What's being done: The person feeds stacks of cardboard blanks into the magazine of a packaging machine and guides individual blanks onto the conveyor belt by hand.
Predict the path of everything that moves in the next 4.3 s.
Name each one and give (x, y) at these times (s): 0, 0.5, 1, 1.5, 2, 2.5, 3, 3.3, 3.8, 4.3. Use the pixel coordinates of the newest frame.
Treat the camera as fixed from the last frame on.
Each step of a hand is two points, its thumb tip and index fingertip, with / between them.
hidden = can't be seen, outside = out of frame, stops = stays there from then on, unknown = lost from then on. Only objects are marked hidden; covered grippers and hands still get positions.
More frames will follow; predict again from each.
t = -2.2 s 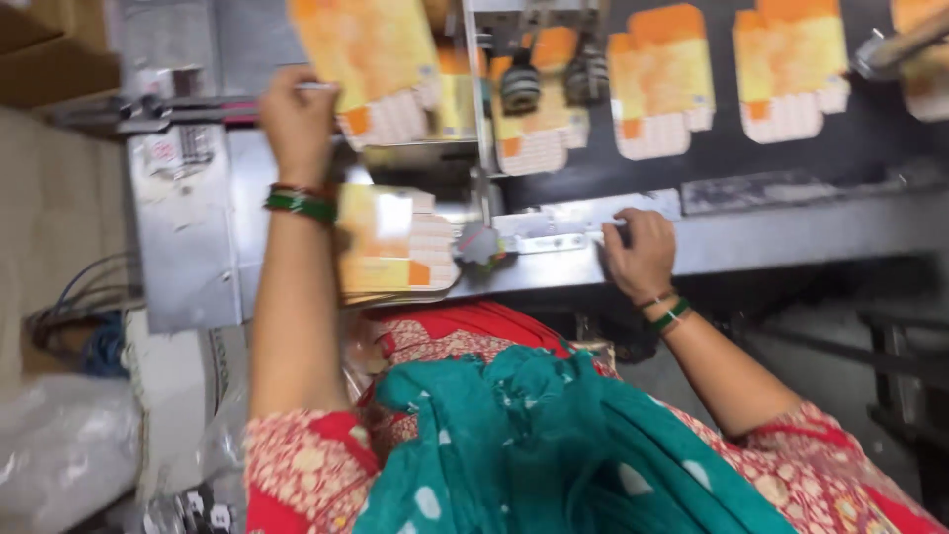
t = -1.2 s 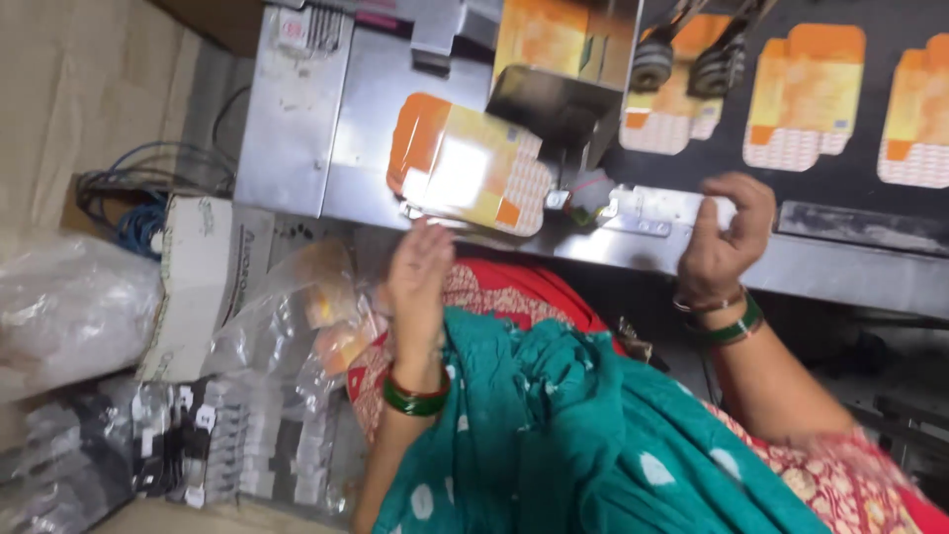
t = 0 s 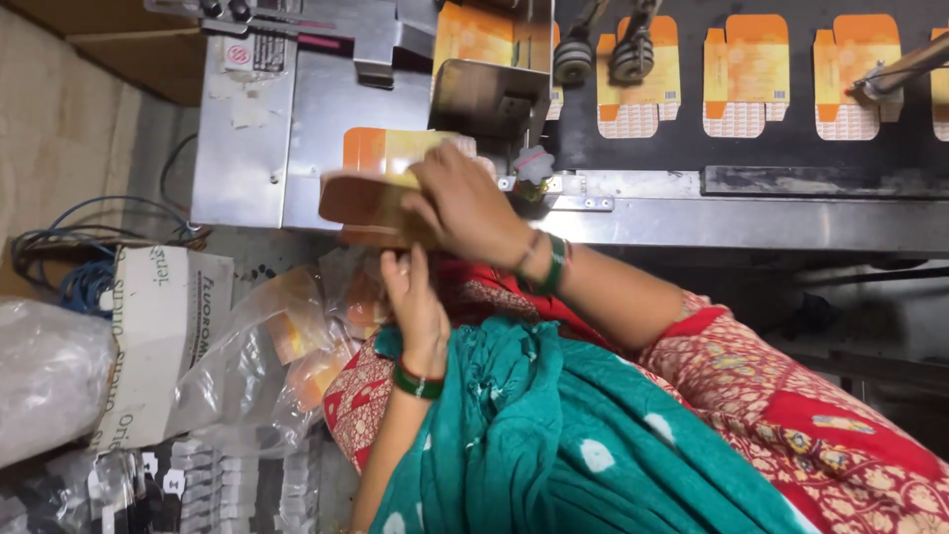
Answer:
orange carton blank: (477, 36) (477, 36) (477, 36) (477, 36) (477, 36) (477, 36) (477, 36) (477, 36) (477, 36) (624, 75)
small stack of orange carton blanks: (383, 205) (469, 263) (460, 278) (474, 265) (427, 103) (471, 6) (476, 36) (474, 35) (475, 33) (457, 5)
left hand: (415, 254)/(398, 238) (474, 309)/(454, 285) (458, 314)/(449, 298) (475, 317)/(446, 289) (433, 170)/(374, 126) (444, 35)/outside (457, 63)/(438, 8) (457, 63)/(439, 10) (456, 59)/(437, 2) (438, 40)/outside
right hand: (417, 205)/(419, 170) (506, 283)/(502, 247) (509, 289)/(502, 247) (525, 274)/(516, 245) (641, 196)/(659, 162) (640, 201)/(662, 176) (643, 205)/(664, 182) (645, 204)/(664, 181) (644, 185)/(655, 167) (593, 150)/(602, 113)

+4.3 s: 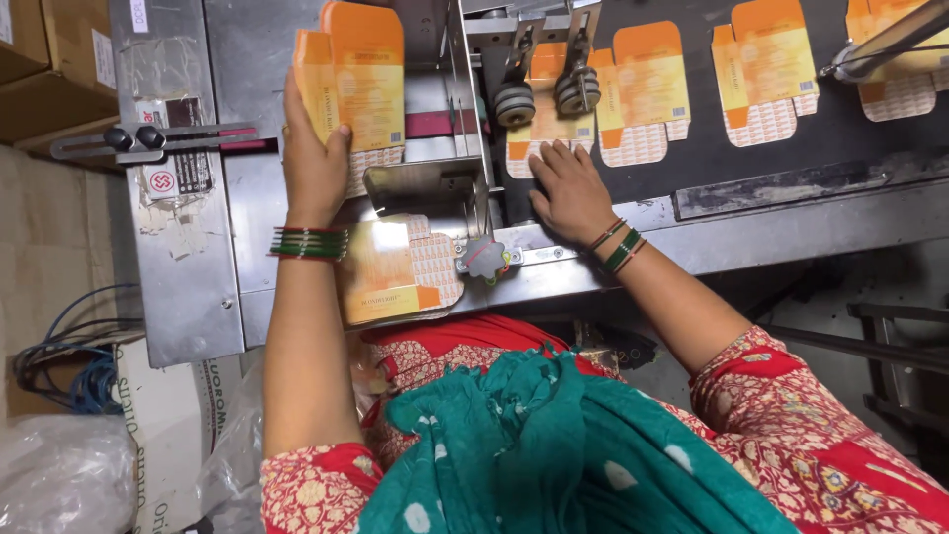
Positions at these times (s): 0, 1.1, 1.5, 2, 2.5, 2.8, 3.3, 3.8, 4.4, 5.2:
orange carton blank: (549, 113) (649, 76) (712, 43) (610, 222) (578, 248) (577, 245) (670, 107) (303, 72) (393, 102) (393, 102)
small stack of orange carton blanks: (353, 92) (234, 144) (241, 150) (390, 71) (392, 117) (394, 113) (389, 109) (389, 109) hidden hidden
orange carton blank: hidden hidden hidden hidden hidden hidden hidden hidden (514, 108) (626, 81)
left hand: (342, 132)/(287, 72) (255, 204)/(173, 171) (261, 214)/(176, 186) (367, 116)/(325, 70) (380, 142)/(337, 108) (387, 145)/(357, 101) (449, 174)/(405, 102) (289, 112)/(278, 94) (355, 143)/(356, 143) (262, 283)/(259, 260)
right hand: (533, 196)/(534, 157) (619, 113)/(679, 81) (737, 52)/(772, 14) (631, 231)/(638, 214) (605, 247)/(614, 227) (605, 244)/(614, 223) (674, 152)/(687, 120) (586, 220)/(609, 181) (568, 221)/(574, 192) (598, 134)/(626, 126)

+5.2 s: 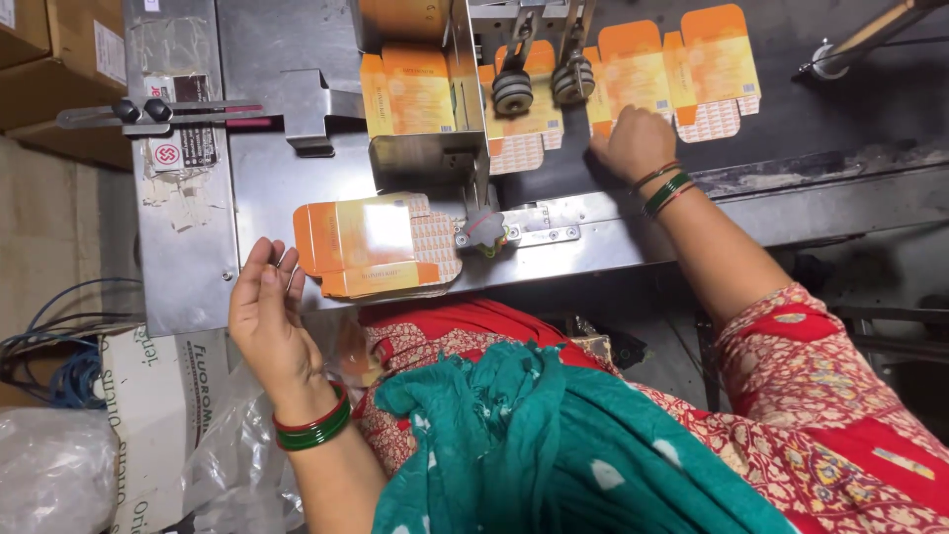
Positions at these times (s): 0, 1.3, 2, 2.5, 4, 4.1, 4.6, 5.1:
orange carton blank: (629, 82) (409, 121) (405, 89) stops
small stack of orange carton blanks: (377, 245) (377, 245) (377, 245) (349, 265) (464, 363) (456, 349) (447, 315) (353, 193)
left hand: (269, 270)/(264, 247) (456, 241)/(460, 224) (350, 127)/(342, 135) (318, 246)/(290, 226) (443, 380)/(405, 353) (445, 369)/(405, 343) (439, 354)/(416, 341) (359, 244)/(348, 222)
right hand: (600, 134)/(627, 127) (490, 256)/(485, 214) (600, 227)/(613, 204) (593, 219)/(603, 199) (497, 356)/(485, 319) (492, 348)/(483, 307) (479, 330)/(477, 288) (569, 219)/(588, 175)

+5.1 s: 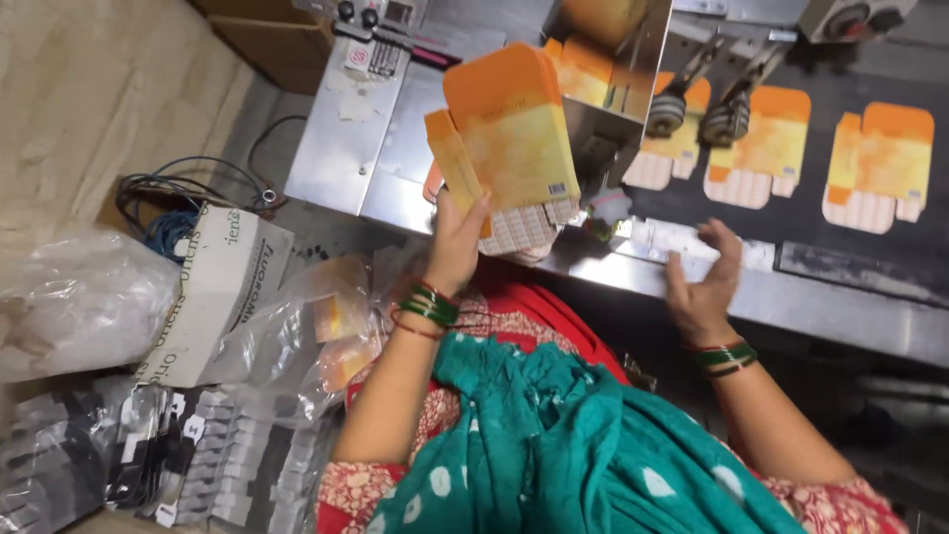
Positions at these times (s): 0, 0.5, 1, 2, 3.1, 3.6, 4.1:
small stack of orange carton blanks: (504, 148) outside (543, 63) (561, 68) stops
small stack of orange carton blanks: (436, 184) (436, 184) (436, 184) (436, 184) (471, 264) (496, 289) (387, 85)
left hand: (483, 196)/(480, 175) (494, 21)/(484, 9) (511, 86)/(486, 57) (471, 129)/(463, 116) (456, 308)/(451, 293) (480, 323)/(481, 320) (409, 170)/(399, 181)
right hand: (671, 256)/(711, 222) (688, 252)/(723, 229) (686, 248)/(706, 234) (700, 239)/(717, 227) (504, 278)/(512, 238) (536, 316)/(539, 271) (669, 279)/(692, 253)

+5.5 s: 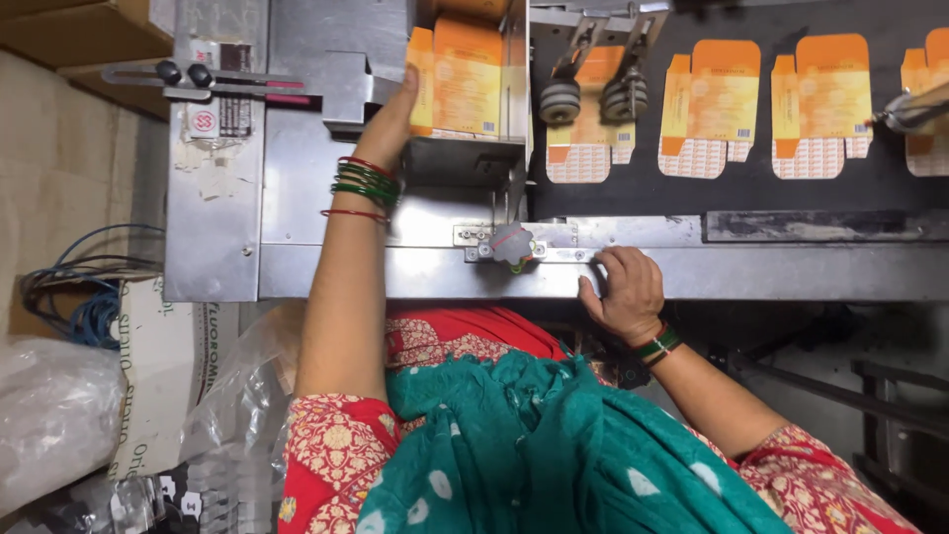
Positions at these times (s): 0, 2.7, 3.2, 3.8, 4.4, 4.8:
small stack of orange carton blanks: (457, 82) hidden (476, 56) stops
thick bundle of orange carton blanks: hidden (340, 483) (329, 424) (417, 384) (428, 398) (480, 396)
left hand: (412, 70)/(423, 80) (351, 492)/(325, 527) (315, 479)/(282, 436) (351, 418)/(381, 378) (363, 435)/(396, 404) (430, 394)/(454, 378)
right hand: (584, 275)/(600, 253) (474, 480)/(485, 433) (391, 366)/(387, 344) (449, 373)/(427, 366) (498, 379)/(481, 391) (459, 332)/(452, 329)

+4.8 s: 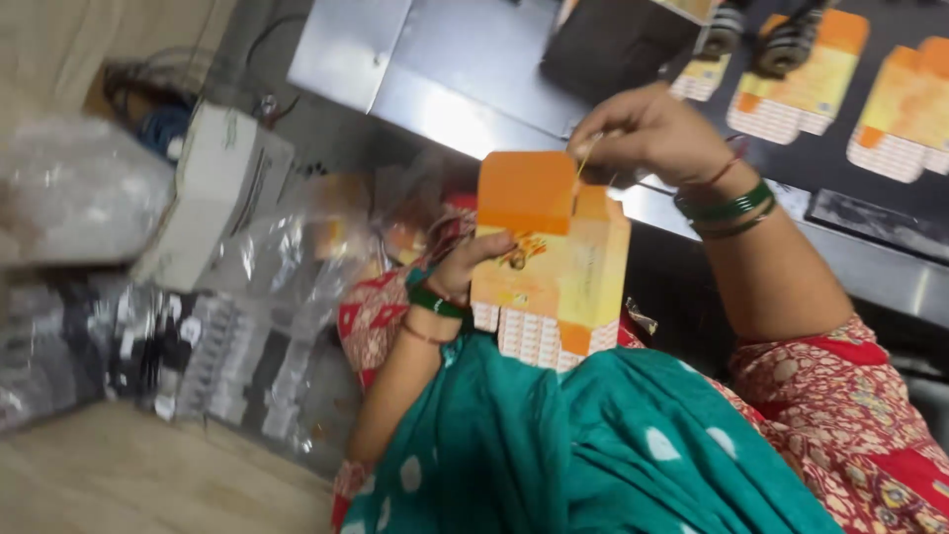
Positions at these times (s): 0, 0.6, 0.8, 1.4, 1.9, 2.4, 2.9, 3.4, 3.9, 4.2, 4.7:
thick bundle of orange carton blanks: (549, 260) (527, 254) (514, 256) (477, 251) (427, 186) (503, 69) (491, 77) (490, 68) (476, 65) (471, 70) (463, 76)
thin rubber band: (584, 154) (592, 164) (585, 184) (585, 300) (665, 108) hidden hidden hidden hidden hidden hidden
left hand: (503, 242)/(526, 238) (471, 248)/(503, 225) (465, 248)/(497, 226) (439, 248)/(458, 216) (393, 193)/(410, 166) (487, 84)/(441, 96) (506, 91)/(417, 129) (504, 70)/(428, 115) (489, 63)/(439, 89) (500, 106)/(450, 111) (487, 127)/(473, 97)
right hand: (587, 157)/(576, 156) (582, 160)/(606, 168) (592, 164)/(614, 171) (597, 290)/(607, 298) (638, 139)/(663, 87) (609, 143)/(642, 90) (570, 86)/(582, 44) (532, 123)/(537, 77) (518, 64)/(540, 32) (504, 51)/(539, 41) (495, 59)/outside

